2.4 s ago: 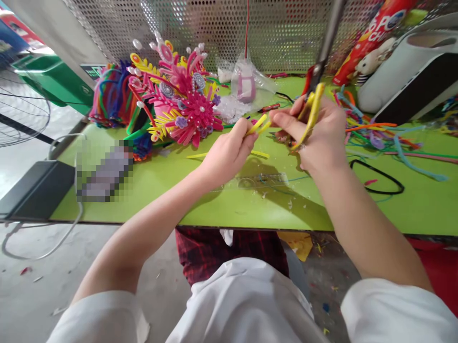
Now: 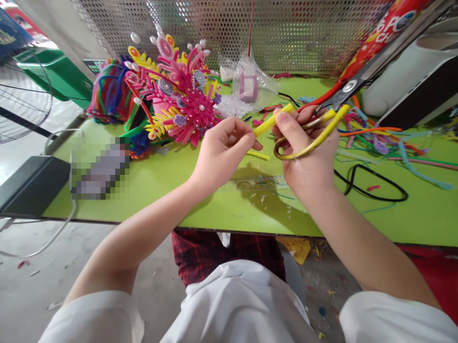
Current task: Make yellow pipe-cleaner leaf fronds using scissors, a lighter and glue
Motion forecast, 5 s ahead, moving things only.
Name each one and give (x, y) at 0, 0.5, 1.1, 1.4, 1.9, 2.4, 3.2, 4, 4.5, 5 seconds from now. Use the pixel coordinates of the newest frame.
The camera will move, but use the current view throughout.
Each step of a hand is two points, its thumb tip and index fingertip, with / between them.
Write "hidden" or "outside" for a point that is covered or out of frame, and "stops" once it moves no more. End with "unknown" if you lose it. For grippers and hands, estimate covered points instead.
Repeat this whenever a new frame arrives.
yellow and red handled scissors: (347, 90) (261, 129) (247, 134) (245, 135) (247, 137) (250, 142) (293, 97) (308, 96) (325, 90) (325, 93)
yellow pipe cleaner: (268, 124) (237, 92) (243, 98) (246, 103) (249, 109) (245, 116) (258, 120) (261, 128) (268, 121) (267, 123)
left hand: (252, 138)/(251, 141) (229, 109)/(227, 113) (229, 115)/(231, 119) (229, 121)/(231, 127) (234, 121)/(233, 127) (236, 125)/(235, 130) (250, 121)/(256, 122) (263, 133)/(273, 116) (256, 135)/(254, 136) (256, 134)/(254, 138)
right hand: (278, 112)/(297, 122) (243, 141)/(263, 148) (238, 151)/(257, 157) (238, 151)/(256, 160) (232, 150)/(259, 167) (233, 155)/(259, 170) (252, 123)/(260, 130) (263, 114)/(265, 130) (276, 109)/(276, 121) (276, 108)/(276, 119)

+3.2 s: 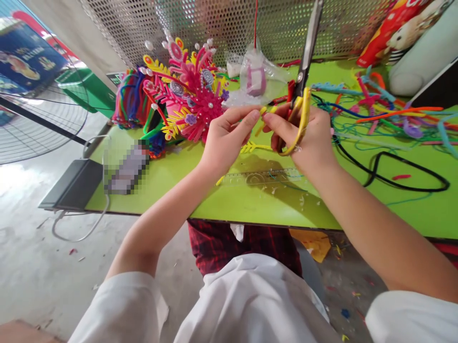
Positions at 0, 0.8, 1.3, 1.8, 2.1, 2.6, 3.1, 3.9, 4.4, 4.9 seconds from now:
yellow and red handled scissors: (301, 83) (317, 80) (336, 71) (336, 74) (332, 78) (329, 74) (263, 127) (253, 132) stops
yellow pipe cleaner: (265, 111) (269, 119) (276, 111) (275, 113) (273, 114) (261, 103) (239, 88) (253, 100) (253, 101) (254, 104)
left hand: (258, 113)/(264, 113) (271, 124)/(281, 106) (263, 126)/(262, 127) (264, 125)/(263, 130) (262, 126)/(261, 131) (243, 117)/(247, 118) (232, 102)/(233, 110) (237, 116)/(239, 121) (238, 118)/(239, 123) (239, 120)/(239, 125)
right hand: (258, 114)/(268, 121) (269, 104)/(273, 120) (283, 98)/(284, 111) (283, 97)/(284, 108) (280, 100)/(282, 112) (289, 95)/(300, 120) (247, 144)/(274, 158) (239, 147)/(269, 160) (258, 148)/(267, 154) (248, 144)/(265, 157)

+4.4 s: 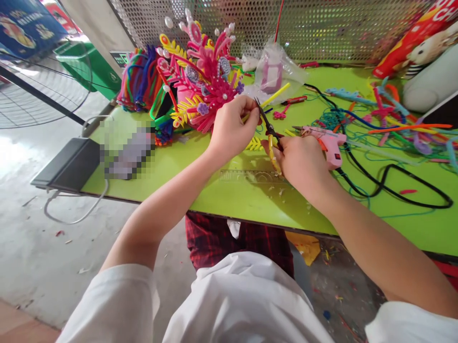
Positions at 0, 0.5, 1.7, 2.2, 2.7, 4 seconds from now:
yellow and red handled scissors: (270, 130) (269, 131) (271, 131) (284, 120) (301, 105) (348, 89)
yellow pipe cleaner: (273, 97) (273, 100) (283, 103) (275, 109) (276, 117) (292, 111)
left hand: (254, 113)/(254, 118) (254, 115)/(254, 120) (261, 119)/(263, 122) (264, 114)/(263, 118) (282, 111)/(271, 120) (285, 121)/(297, 119)
right hand: (270, 147)/(277, 154) (261, 141)/(275, 157) (262, 142)/(274, 155) unknown

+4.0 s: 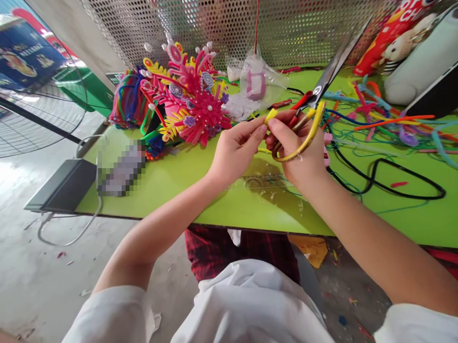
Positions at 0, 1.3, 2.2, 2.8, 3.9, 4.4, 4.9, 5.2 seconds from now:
yellow and red handled scissors: (317, 93) (328, 91) (275, 117) (252, 133) (285, 109) (288, 108) (304, 101) (295, 104)
yellow pipe cleaner: (270, 117) (273, 122) (249, 93) (257, 106) (248, 118) (255, 122) (264, 121) (265, 124)
left hand: (265, 127)/(277, 125) (260, 132)/(260, 134) (239, 110)/(240, 110) (238, 119)/(242, 122) (236, 121)/(243, 124) (248, 129)/(248, 135) (263, 124)/(267, 142) (265, 129)/(260, 147)
right hand: (267, 118)/(274, 122) (281, 107)/(288, 115) (257, 133)/(275, 145) (236, 147)/(263, 166) (261, 128)/(269, 136) (259, 126)/(270, 133) (265, 119)/(269, 122) (259, 125)/(267, 120)

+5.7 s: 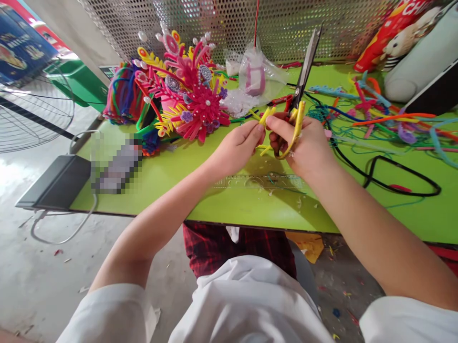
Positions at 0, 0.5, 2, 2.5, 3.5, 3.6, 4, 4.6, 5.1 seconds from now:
yellow and red handled scissors: (298, 97) (295, 104) (318, 94) (306, 97) (255, 141) (255, 140) (257, 145) (260, 142) (263, 143)
yellow pipe cleaner: (266, 116) (265, 118) (272, 119) (264, 110) (257, 109) (258, 111) (255, 113) (255, 115) hidden
left hand: (264, 124)/(258, 144) (264, 130)/(261, 144) (258, 132)/(260, 135) (248, 125)/(250, 127) (237, 119)/(238, 121) (237, 120)/(238, 122) (239, 123)/(240, 124) (244, 126)/(242, 131) (224, 126)/(228, 126)
right hand: (263, 118)/(267, 122) (262, 124)/(267, 124) (273, 109)/(279, 116) (274, 106)/(276, 121) (238, 142)/(255, 170) (237, 143)/(255, 170) (239, 145)/(256, 170) (243, 142)/(262, 172) (250, 146)/(272, 168)

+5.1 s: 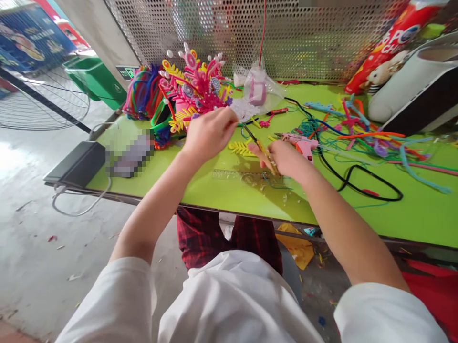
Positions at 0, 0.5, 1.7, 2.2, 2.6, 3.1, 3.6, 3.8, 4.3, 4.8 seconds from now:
yellow and red handled scissors: (258, 146) (310, 160) (271, 170) stops
short yellow pipe cleaner piece: hidden hidden (253, 118) (259, 125) (262, 132) (263, 134) (262, 133) (262, 136) (262, 135) (259, 132)
red lighter: hidden hidden (285, 123) (275, 135) (276, 141) (277, 147) (278, 147) (277, 147) (281, 142) (281, 138)
right hand: (247, 147)/(265, 169) (306, 169)/(319, 171) (277, 124)/(280, 127) (265, 133)/(273, 137) unknown

